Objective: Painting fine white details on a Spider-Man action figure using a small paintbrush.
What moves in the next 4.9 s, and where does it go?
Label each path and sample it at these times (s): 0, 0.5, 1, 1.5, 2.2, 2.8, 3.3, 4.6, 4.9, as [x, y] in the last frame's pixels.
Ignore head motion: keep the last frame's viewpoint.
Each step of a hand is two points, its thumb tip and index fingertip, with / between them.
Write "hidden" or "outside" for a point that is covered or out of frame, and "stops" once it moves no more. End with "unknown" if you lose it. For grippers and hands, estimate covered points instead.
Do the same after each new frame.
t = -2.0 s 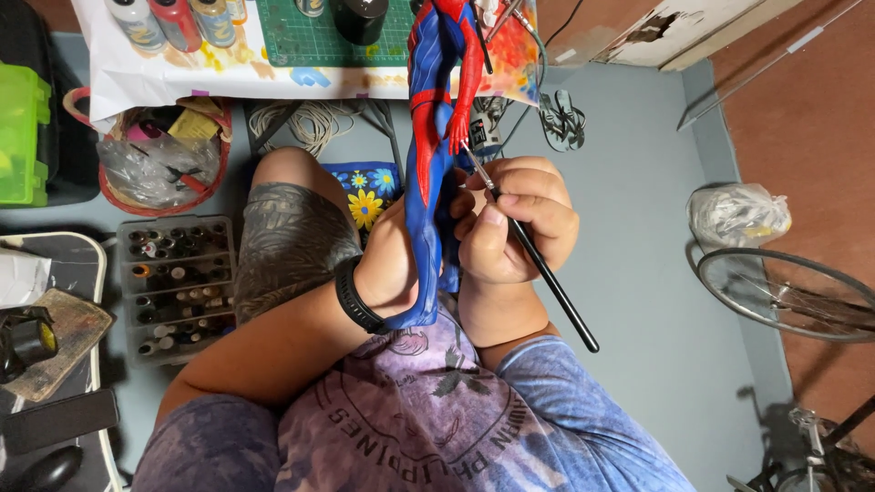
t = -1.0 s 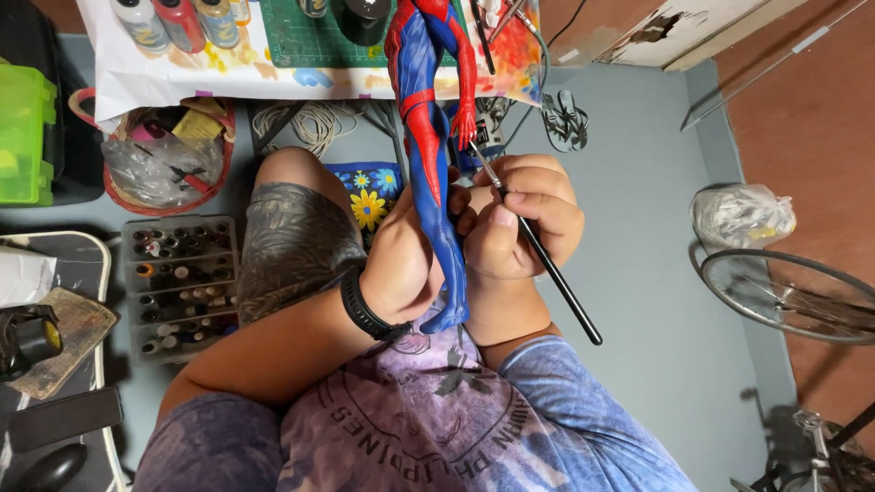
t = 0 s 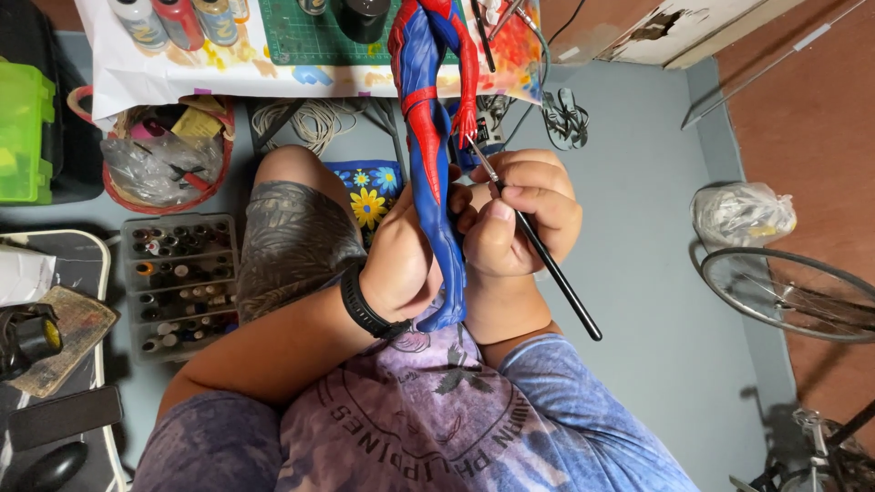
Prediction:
red and blue Spider-Man figure: [421, 109] [421, 108] [422, 109] [422, 109] [334, 104] [256, 89] [258, 87] [371, 117] [377, 117]
thin black paintbrush: [533, 238] [534, 238] [534, 238] [535, 239] [552, 125] outside outside [534, 243] [534, 239]
left hand: [439, 187]/[458, 173] [435, 185]/[457, 173] [434, 185]/[456, 172] [434, 187]/[455, 174] [365, 171]/[384, 154] [290, 155]/[289, 125] [288, 157]/[291, 117] [382, 198]/[409, 184] [386, 199]/[409, 185]
right hand: [499, 202]/[505, 199] [500, 204]/[506, 199] [498, 204]/[505, 200] [500, 207]/[507, 202] [518, 85]/[527, 88] outside outside [488, 215]/[497, 202] [486, 211]/[496, 200]

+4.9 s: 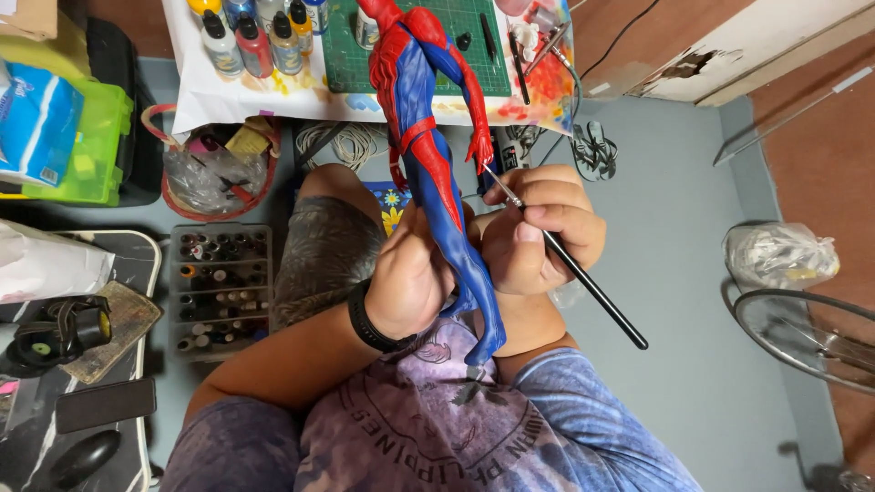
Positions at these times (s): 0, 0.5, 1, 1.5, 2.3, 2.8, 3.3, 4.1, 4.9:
right hand: [521, 227]/[530, 218] [518, 223]/[528, 214] [518, 224]/[525, 213] [518, 226]/[527, 218] [517, 222]/[527, 213] [517, 225]/[526, 215] [517, 227]/[525, 216] [518, 225]/[528, 216] [542, 241]/[547, 232]

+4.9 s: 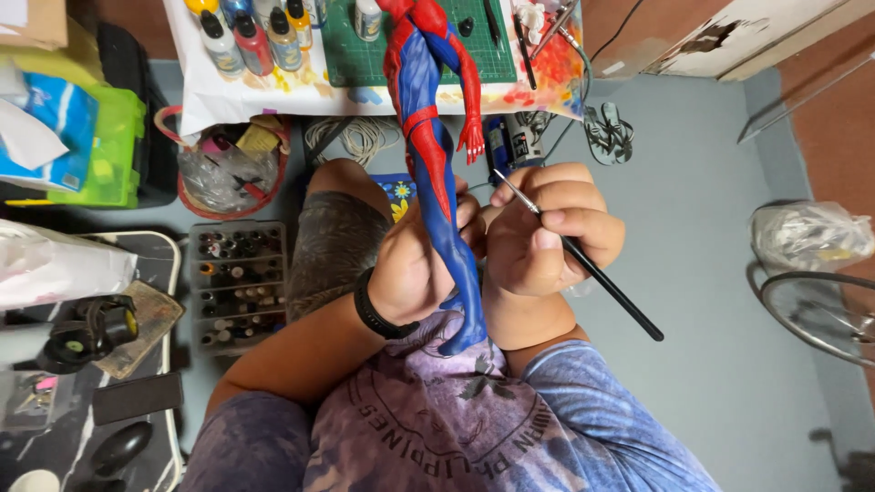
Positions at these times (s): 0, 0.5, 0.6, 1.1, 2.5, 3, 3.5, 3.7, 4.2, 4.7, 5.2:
red and blue Spider-Man figure: [422, 131] [429, 132] [429, 132] [422, 130] [333, 148] [330, 152] [331, 151] [332, 151] [339, 148] [383, 167] [408, 188]
thin black paintbrush: [577, 253] [576, 264] [575, 262] [594, 247] [491, 16] outside outside [476, 0] [567, 101] [582, 217] [589, 260]
left hand: [434, 197]/[461, 188] [454, 217]/[470, 188] [455, 223]/[471, 187] [431, 192]/[458, 180] [334, 194]/[333, 159] [328, 198]/[324, 154] [329, 196]/[325, 152] [328, 196]/[328, 153] [334, 197]/[347, 163] [358, 200]/[402, 209] [381, 208]/[403, 236]
right hand: [543, 234]/[549, 224] [542, 240]/[542, 227] [538, 238]/[536, 225] [570, 229]/[568, 220] [470, 14]/[469, 19] outside/[452, 9] outside/[459, 5] outside/[459, 10] [541, 90]/[550, 88] [529, 216]/[530, 204] [525, 260]/[522, 250]

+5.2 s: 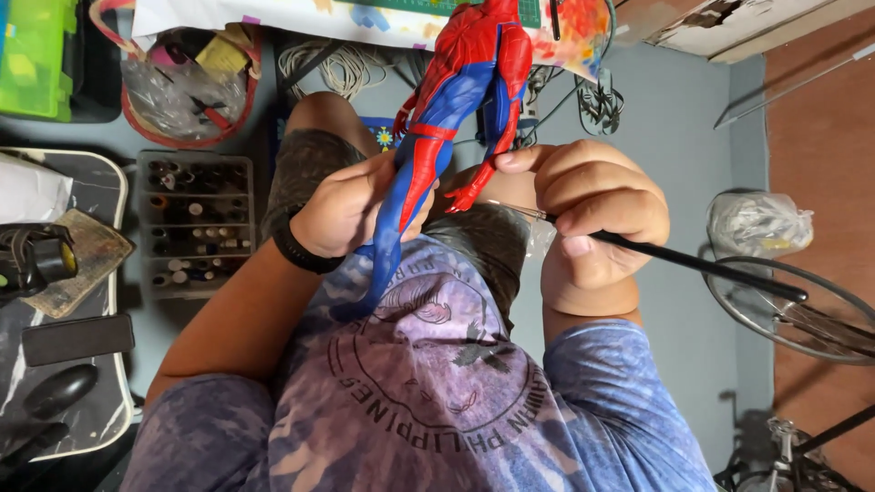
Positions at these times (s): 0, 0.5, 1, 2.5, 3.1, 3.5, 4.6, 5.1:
thin black paintbrush: [645, 249] [635, 263] [630, 266] [619, 263] [617, 262] [616, 261] [627, 260] [618, 262]
left hand: [394, 161]/[417, 195] [389, 172]/[417, 152] [389, 174]/[418, 157] [385, 177]/[408, 158] stops
right hand: [570, 241]/[565, 229] [569, 251]/[565, 241] [568, 253]/[564, 242] [559, 254]/[550, 240] stops

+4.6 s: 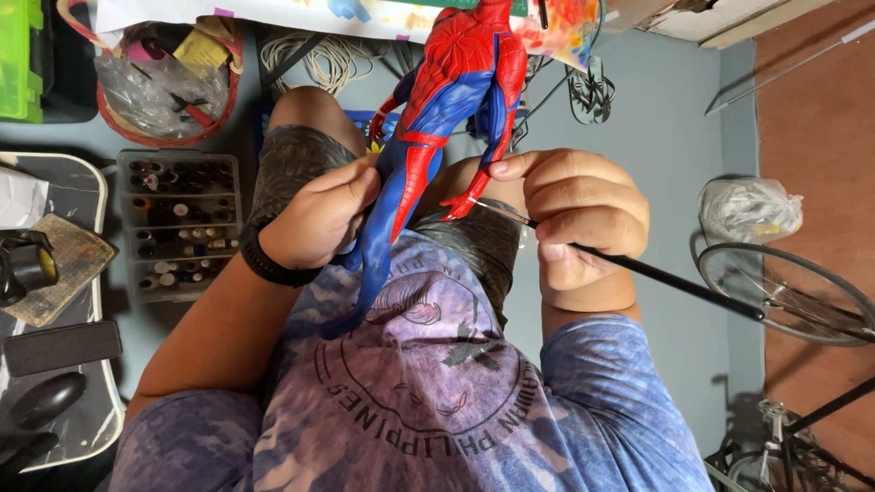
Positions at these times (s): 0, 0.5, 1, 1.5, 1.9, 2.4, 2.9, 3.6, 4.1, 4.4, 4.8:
left hand: [369, 174]/[396, 155] [369, 175]/[395, 153] [369, 176]/[395, 154] [369, 176]/[395, 154] [369, 176]/[394, 154] [369, 177]/[393, 154] [369, 175]/[398, 156] [392, 168]/[423, 204] stops
right hand: [552, 246]/[543, 235] [545, 243]/[537, 233] [549, 250]/[538, 238] [546, 245]/[539, 234] [546, 240]/[538, 232] [548, 242]/[541, 234] [545, 244]/[538, 235] [554, 243]/[544, 234] [538, 247]/[523, 230] [539, 246]/[523, 232] [542, 247]/[528, 235]

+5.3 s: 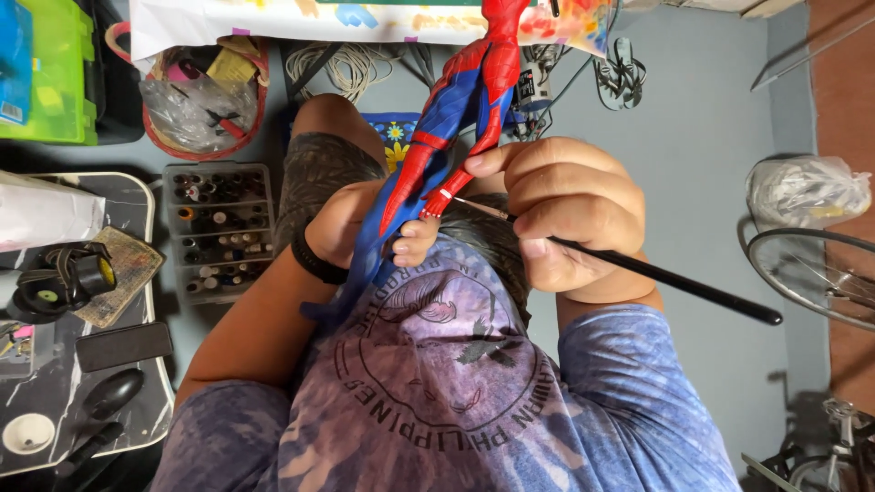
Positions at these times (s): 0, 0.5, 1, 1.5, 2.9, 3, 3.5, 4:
red and blue Spider-Man figure: [425, 148] [426, 147] [426, 144] [427, 144] [423, 141] [411, 134] [311, 94] [305, 91]
thin black paintbrush: [612, 257] [599, 262] [598, 258] [604, 258] [613, 244] [664, 219] outside outside
left hand: [409, 181]/[414, 227] [406, 173]/[432, 207] [406, 172]/[424, 207] [405, 169]/[420, 214] [401, 168]/[428, 207] [391, 164]/[420, 201] [294, 139]/[335, 139] [286, 140]/[307, 101]
right hand: [531, 240]/[519, 228] [515, 236]/[506, 222] [512, 231]/[507, 219] [522, 234]/[512, 223] [531, 225]/[521, 216] [573, 203]/[561, 201] outside outside

